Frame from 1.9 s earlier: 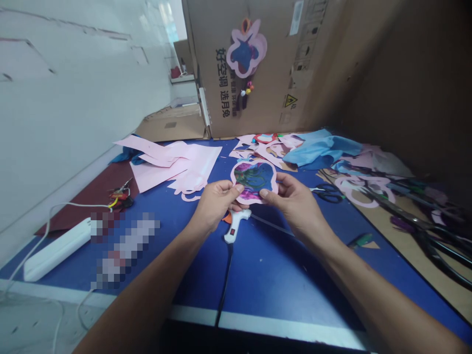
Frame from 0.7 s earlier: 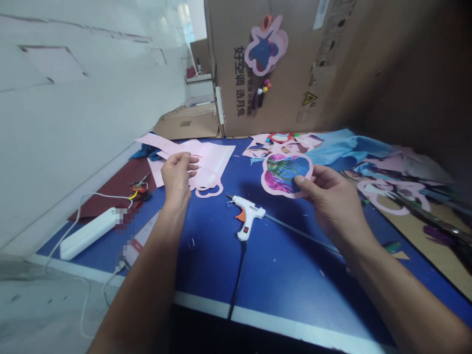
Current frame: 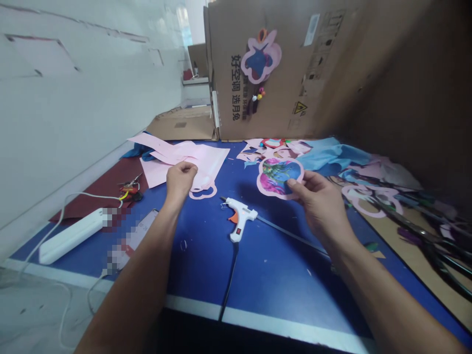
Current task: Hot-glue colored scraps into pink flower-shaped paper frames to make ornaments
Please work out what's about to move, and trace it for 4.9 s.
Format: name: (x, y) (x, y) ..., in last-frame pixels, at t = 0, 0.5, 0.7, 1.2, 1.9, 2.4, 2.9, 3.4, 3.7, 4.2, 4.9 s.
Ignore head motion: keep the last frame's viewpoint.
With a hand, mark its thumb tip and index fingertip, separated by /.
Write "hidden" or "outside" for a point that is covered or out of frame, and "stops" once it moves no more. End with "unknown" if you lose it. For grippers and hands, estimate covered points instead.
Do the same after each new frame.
pink paper flower with multicolored center: (280, 178) (341, 151) (353, 147) (348, 151) (335, 155) (331, 156) (320, 157) (319, 160) (319, 161) (329, 157) (342, 153)
left hand: (194, 169)/(196, 169) (205, 182)/(203, 179) (209, 193)/(206, 187) (202, 189)/(202, 193) (183, 169)/(185, 169) (198, 188)/(204, 175) (203, 195)/(210, 175) (197, 180)/(200, 167) (209, 188)/(212, 181) (200, 186)/(202, 184) (205, 195)/(204, 196)
right hand: (285, 178)/(290, 172) (340, 163)/(350, 155) (354, 160)/(368, 153) (343, 159)/(356, 158) (335, 167)/(343, 157) (332, 166)/(340, 158) (325, 163)/(332, 159) (321, 167)/(329, 161) (320, 168)/(328, 161) (331, 165)/(339, 160) (342, 162)/(352, 156)

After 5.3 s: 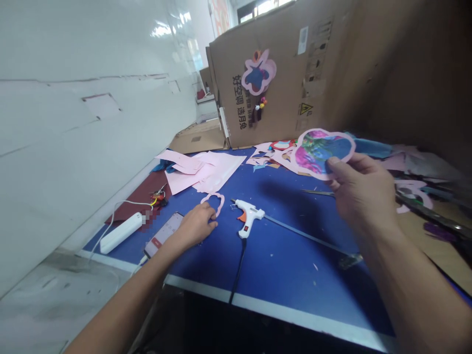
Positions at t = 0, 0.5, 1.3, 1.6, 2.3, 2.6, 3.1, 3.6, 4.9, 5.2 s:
pink paper flower with multicolored center: (323, 153) (310, 160) (302, 163) (302, 163) (301, 163) (300, 163) (291, 164) (305, 154) (261, 151) (257, 149)
hollow pink flower-shaped paper frame: (212, 205) (213, 209) (216, 206) (216, 206) (216, 206) (217, 205) (227, 172) (267, 168) (270, 167) (261, 161)
left hand: (215, 223)/(214, 223) (206, 206)/(203, 205) (203, 210)/(203, 204) (207, 209)/(202, 208) (207, 211)/(202, 209) (207, 207)/(203, 207) (217, 168)/(217, 159) (254, 156)/(265, 152) (257, 139)/(257, 141) (252, 139)/(253, 141)
right hand: (325, 160)/(335, 155) (312, 166)/(320, 161) (306, 168)/(313, 164) (306, 168)/(313, 165) (303, 167)/(311, 167) (303, 168)/(310, 166) (298, 166)/(304, 168) (317, 153)/(319, 159) (268, 146)/(271, 147) (273, 133)/(272, 149)

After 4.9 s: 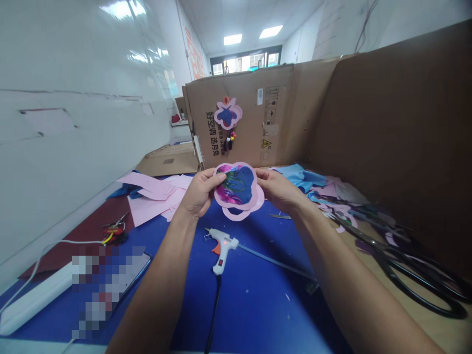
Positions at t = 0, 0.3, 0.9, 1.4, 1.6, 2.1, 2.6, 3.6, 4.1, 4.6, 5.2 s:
pink paper flower with multicolored center: (235, 185) (231, 183) (212, 171) (231, 180) (233, 178) (236, 179) (235, 178) (227, 171) (226, 170) (235, 189) (226, 180)
hollow pink flower-shaped paper frame: (243, 200) (235, 195) (258, 170) (240, 174) (241, 176) (242, 178) (240, 178) (269, 169) (249, 192) (265, 197) (255, 194)
left hand: (231, 175)/(231, 175) (227, 174)/(227, 175) (209, 164)/(208, 168) (227, 173)/(224, 166) (229, 170)/(228, 165) (230, 170)/(229, 165) (230, 168)/(228, 165) (219, 164)/(217, 164) (217, 163)/(214, 162) (236, 182)/(232, 174) (222, 169)/(214, 170)
right hand: (241, 181)/(243, 180) (244, 171)/(245, 182) (258, 163)/(264, 167) (247, 166)/(254, 171) (246, 168)/(253, 172) (246, 170)/(250, 170) (247, 167)/(254, 170) (269, 162)/(276, 159) (244, 171)/(245, 177) (247, 183)/(256, 191) (245, 175)/(251, 187)

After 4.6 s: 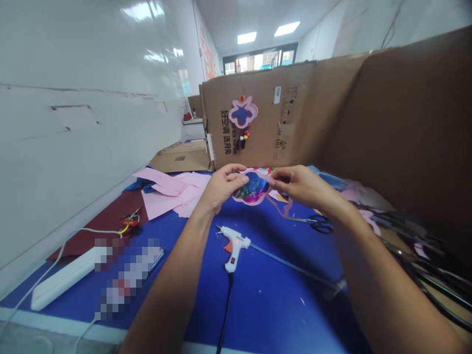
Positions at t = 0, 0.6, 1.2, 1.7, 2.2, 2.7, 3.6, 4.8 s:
pink paper flower with multicolored center: (250, 188) (240, 178) (230, 174) (232, 174) (238, 175) (249, 174) (252, 187) (263, 181)
hollow pink flower-shaped paper frame: (280, 198) (271, 193) (278, 171) (278, 164) (268, 162) (254, 175) (270, 181) (267, 180)
left hand: (252, 180)/(247, 173) (238, 167)/(229, 168) (226, 165)/(220, 164) (226, 166)/(219, 168) (230, 166)/(225, 171) (241, 167)/(236, 166) (252, 172)/(248, 180) (266, 190)/(260, 186)
right hand: (262, 182)/(271, 191) (261, 173)/(267, 187) (281, 162)/(283, 154) (287, 156)/(295, 157) (275, 154)/(277, 158) (259, 167)/(268, 171) (273, 168)/(280, 171) (272, 167)/(277, 168)

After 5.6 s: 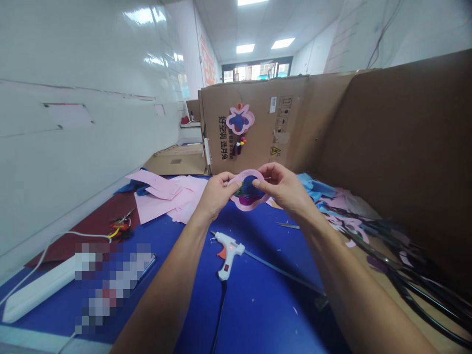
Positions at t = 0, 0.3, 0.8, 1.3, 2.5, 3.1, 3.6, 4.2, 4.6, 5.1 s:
pink paper flower with multicolored center: (249, 190) (250, 192) (253, 193) (252, 194) (254, 191) (253, 191) (254, 195) (252, 197) (250, 198) (250, 202)
hollow pink flower-shaped paper frame: (249, 190) (250, 192) (254, 193) (253, 194) (255, 191) (253, 191) (255, 195) (253, 197) (251, 198) (251, 202)
right hand: (251, 182)/(258, 176) (251, 181)/(260, 175) (253, 177)/(261, 180) (252, 176)/(259, 181) (256, 174)/(262, 179) (255, 174)/(261, 180) (252, 179)/(257, 183) (249, 181)/(254, 186) stops

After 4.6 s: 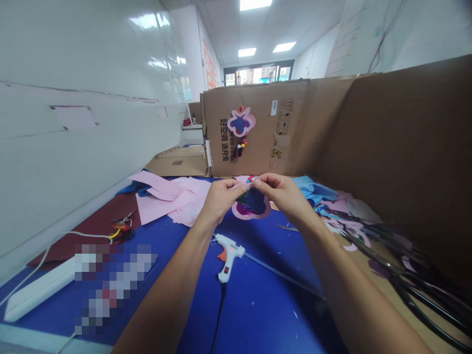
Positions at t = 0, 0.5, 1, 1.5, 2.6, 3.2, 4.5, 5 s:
left hand: (255, 186)/(249, 190) (254, 187)/(249, 190) (252, 184)/(247, 190) (258, 190)/(248, 196) (248, 182)/(245, 187) (244, 180)/(238, 184) (252, 184)/(247, 190) (255, 186)/(251, 188)
right hand: (250, 180)/(254, 188) (247, 185)/(253, 190) (253, 182)/(259, 187) (258, 180)/(263, 184) (254, 179)/(256, 185) (254, 183)/(262, 193) (250, 184)/(256, 189) (250, 184)/(256, 189)

